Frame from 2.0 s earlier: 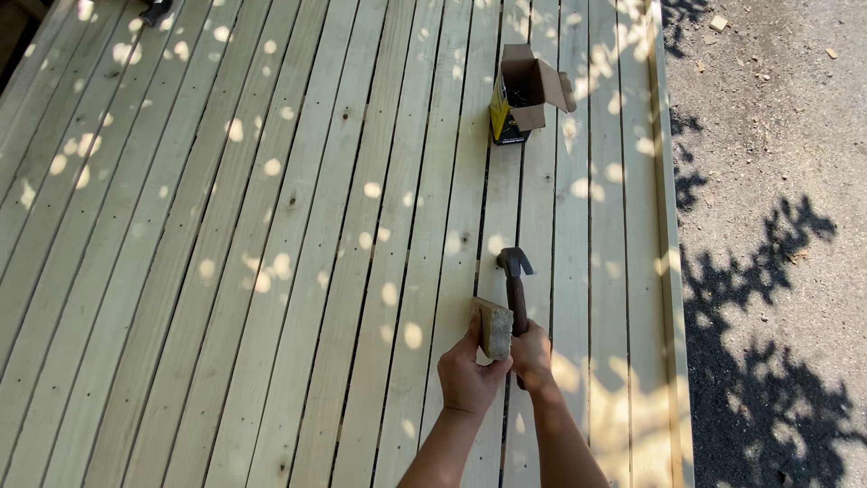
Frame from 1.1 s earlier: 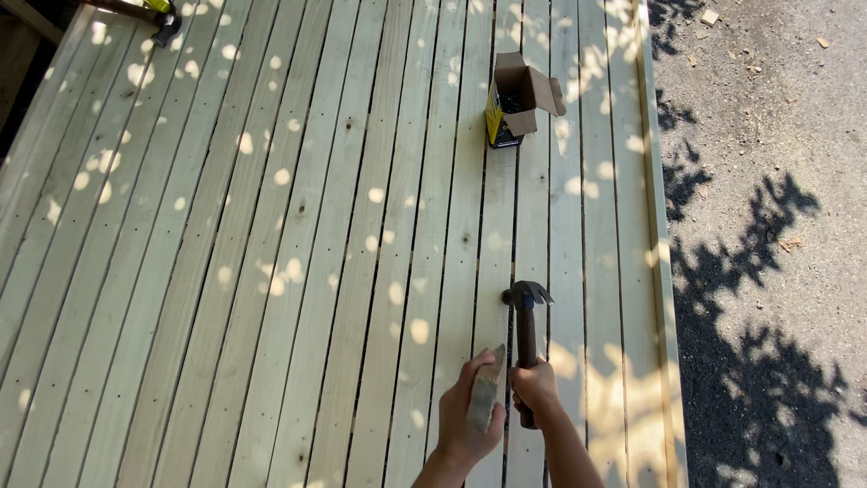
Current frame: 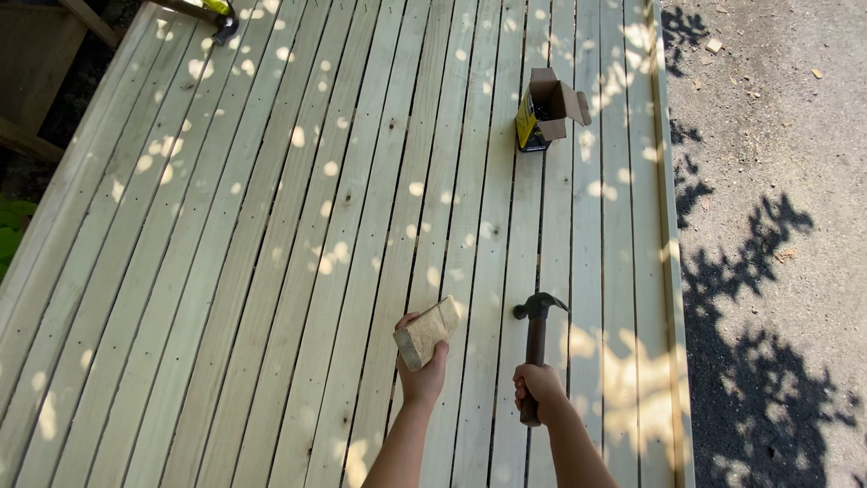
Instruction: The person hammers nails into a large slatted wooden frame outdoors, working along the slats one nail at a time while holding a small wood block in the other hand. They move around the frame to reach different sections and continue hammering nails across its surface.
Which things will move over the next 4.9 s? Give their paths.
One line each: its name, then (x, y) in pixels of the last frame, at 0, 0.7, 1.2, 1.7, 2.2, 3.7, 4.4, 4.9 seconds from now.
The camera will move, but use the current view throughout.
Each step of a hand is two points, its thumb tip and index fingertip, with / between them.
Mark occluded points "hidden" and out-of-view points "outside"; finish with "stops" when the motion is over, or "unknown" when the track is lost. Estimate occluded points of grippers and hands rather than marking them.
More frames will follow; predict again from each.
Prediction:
claw hammer with dark wooden handle: (535, 346) outside outside outside outside outside outside outside
small wedge-shaped wood block: (427, 333) outside outside outside outside outside outside outside
left hand: (445, 329)/(416, 296) outside/(375, 478) outside outside outside outside outside outside
right hand: (507, 369)/(517, 372) outside outside outside outside outside outside outside

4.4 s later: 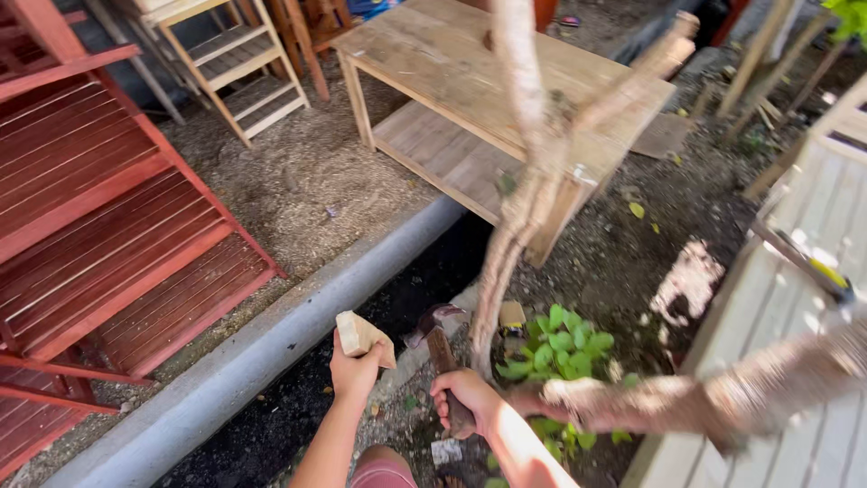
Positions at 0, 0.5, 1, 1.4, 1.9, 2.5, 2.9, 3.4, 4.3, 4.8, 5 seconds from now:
claw hammer with dark wooden handle: (442, 355) (418, 260) (440, 215) (452, 175) (452, 173) (522, 231) (604, 295) (674, 382) (795, 417) (812, 347) (823, 307)
small wedge-shaped wood block: (363, 338) (354, 224) (372, 169) (408, 121) (446, 121) (524, 184) (603, 247) (716, 337) (844, 381) (851, 323) (845, 285)
left hand: (386, 337)/(340, 314) (371, 212)/(332, 200) (387, 161)/(363, 148) (426, 113)/(409, 99) (453, 121)/(454, 118) (522, 183)/(533, 179) (604, 249)/(615, 246) (696, 341)/(719, 347) (823, 386)/outside (831, 330)/outside (829, 297)/(866, 285)
right hand: (429, 389)/(435, 391) (405, 275)/(410, 277) (423, 226)/(427, 227) (434, 181)/(438, 181) (433, 167)/(435, 170) (498, 216)/(500, 220) (574, 270)/(577, 275) (643, 344)/(641, 350) (766, 378)/(768, 384) (785, 321)/(783, 324) (796, 285)/(796, 288)

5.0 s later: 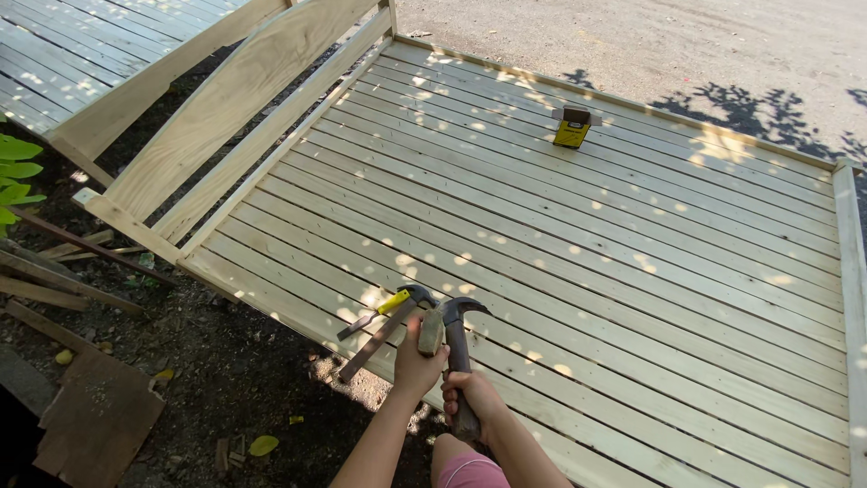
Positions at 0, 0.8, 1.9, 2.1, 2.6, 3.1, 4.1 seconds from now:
claw hammer with dark wooden handle: (458, 352) (431, 291) (440, 334) (440, 334) (440, 334) (440, 334) (431, 368)
small wedge-shaped wood block: (431, 331) (353, 285) (321, 333) (319, 339) (357, 344) (398, 371) (372, 343)
claw hammer with long wooden handle: (379, 338) (379, 338) (391, 354) (375, 358) (442, 378) (537, 426) (537, 440)
yellow-handled chisel: (381, 310) (381, 310) (389, 339) (394, 337) (436, 383) (528, 417) (531, 430)
left hand: (447, 347)/(429, 314) (363, 278)/(352, 273) (326, 316)/(324, 310) (319, 322)/(316, 315) (358, 326)/(358, 323) (402, 358)/(404, 355) (374, 345)/(380, 330)
right hand: (445, 382)/(448, 381) (413, 299)/(417, 303) (382, 324)/(423, 342) (385, 326)/(415, 339) (426, 371)/(441, 365) (517, 412)/(546, 410) (416, 382)/(420, 387)

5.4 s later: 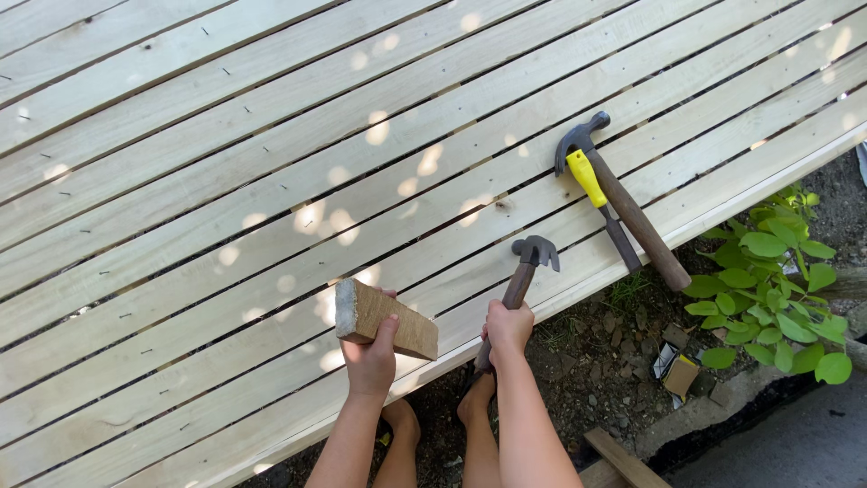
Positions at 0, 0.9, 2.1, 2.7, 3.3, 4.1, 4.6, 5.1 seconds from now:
claw hammer with dark wooden handle: (518, 290) (502, 261) (496, 214) (473, 254) (446, 292) (427, 335) (401, 357) (332, 341)
small wedge-shaped wood block: (385, 320) (368, 315) (375, 305) (276, 343) (281, 340) (285, 322) (284, 331) (294, 330)
left hand: (391, 317)/(377, 292) (374, 310)/(359, 289) (397, 310)/(371, 276) (298, 338)/(256, 327) (301, 342)/(292, 309) (299, 329)/(295, 301) (306, 333)/(303, 307) (307, 329)/(307, 305)
right hand: (492, 306)/(495, 309) (483, 274)/(484, 282) (486, 239)/(489, 239) (473, 281)/(487, 282) (453, 316)/(462, 315) (435, 353)/(444, 350) (418, 377)/(427, 377) (376, 373)/(384, 369)

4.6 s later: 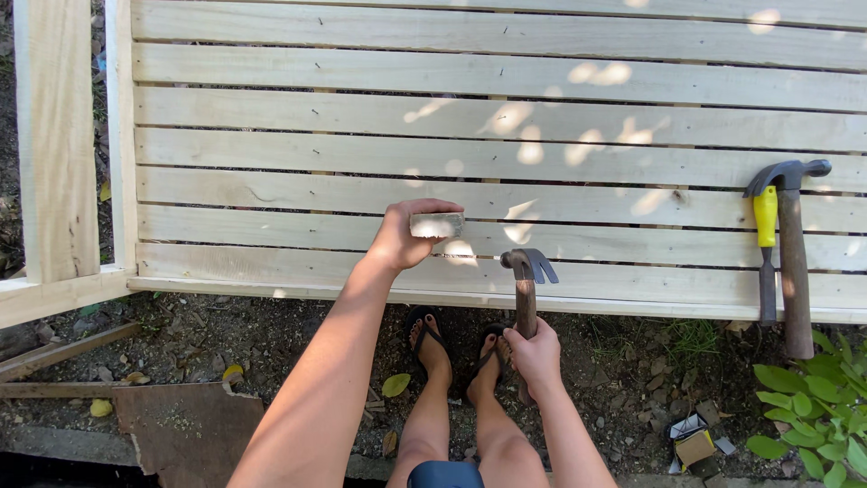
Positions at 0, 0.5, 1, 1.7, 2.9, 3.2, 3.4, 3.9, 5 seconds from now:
claw hammer with dark wooden handle: (526, 304) (531, 254) (530, 269) (515, 257) (504, 268) (512, 276) (523, 275) (523, 308) (503, 275)
small wedge-shaped wood block: (436, 225) (441, 229) (453, 216) (447, 213) (445, 218) (420, 214) (421, 189) (436, 199) (424, 194)
left hand: (453, 237)/(463, 214) (453, 234)/(463, 214) (456, 226)/(464, 204) (454, 223)/(461, 202) (456, 227)/(460, 204) (433, 223)/(437, 190) (436, 200)/(440, 168) (443, 207)/(456, 179) (436, 202)/(445, 178)
right hand: (507, 330)/(514, 334) (510, 304)/(516, 305) (512, 316)/(516, 312) (505, 285)/(509, 279) (494, 295)/(499, 296) (494, 304)/(497, 310) (504, 306)/(507, 309) (505, 334)/(508, 337) (497, 300)/(501, 280)

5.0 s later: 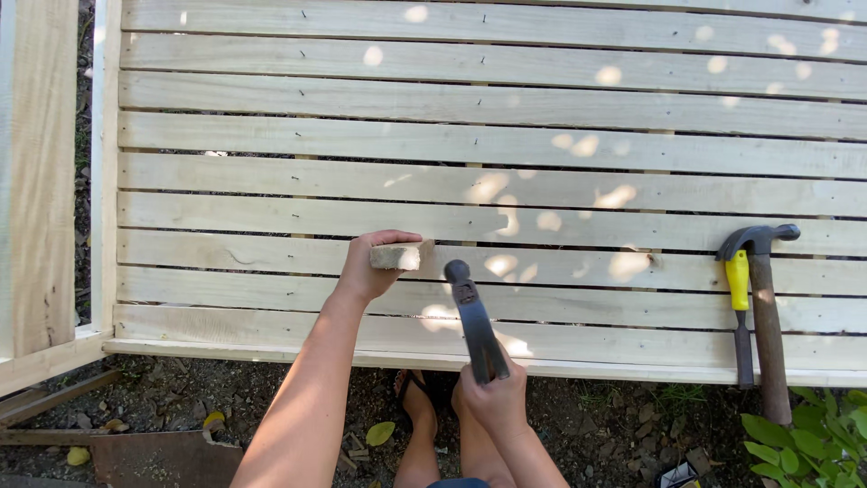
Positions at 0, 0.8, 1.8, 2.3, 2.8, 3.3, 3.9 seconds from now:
claw hammer with dark wooden handle: (478, 339) (494, 271) (508, 301) (516, 313) (427, 269) (385, 276) (395, 288)
small wedge-shaped wood block: (400, 256) (402, 250) (401, 250) (396, 222) (415, 214) (400, 222) (403, 221)
left hand: (412, 264)/(420, 242) (419, 259)/(423, 236) (417, 258)/(420, 233) (406, 225)/(413, 205) (402, 207)/(416, 197) (401, 226)/(412, 205) (399, 214)/(417, 204)
right hand: (472, 365)/(476, 343) (499, 297)/(507, 298) (498, 329)/(501, 332) (503, 343)/(508, 347) (435, 307)/(441, 297) (399, 315)/(407, 301) (407, 315)/(418, 308)

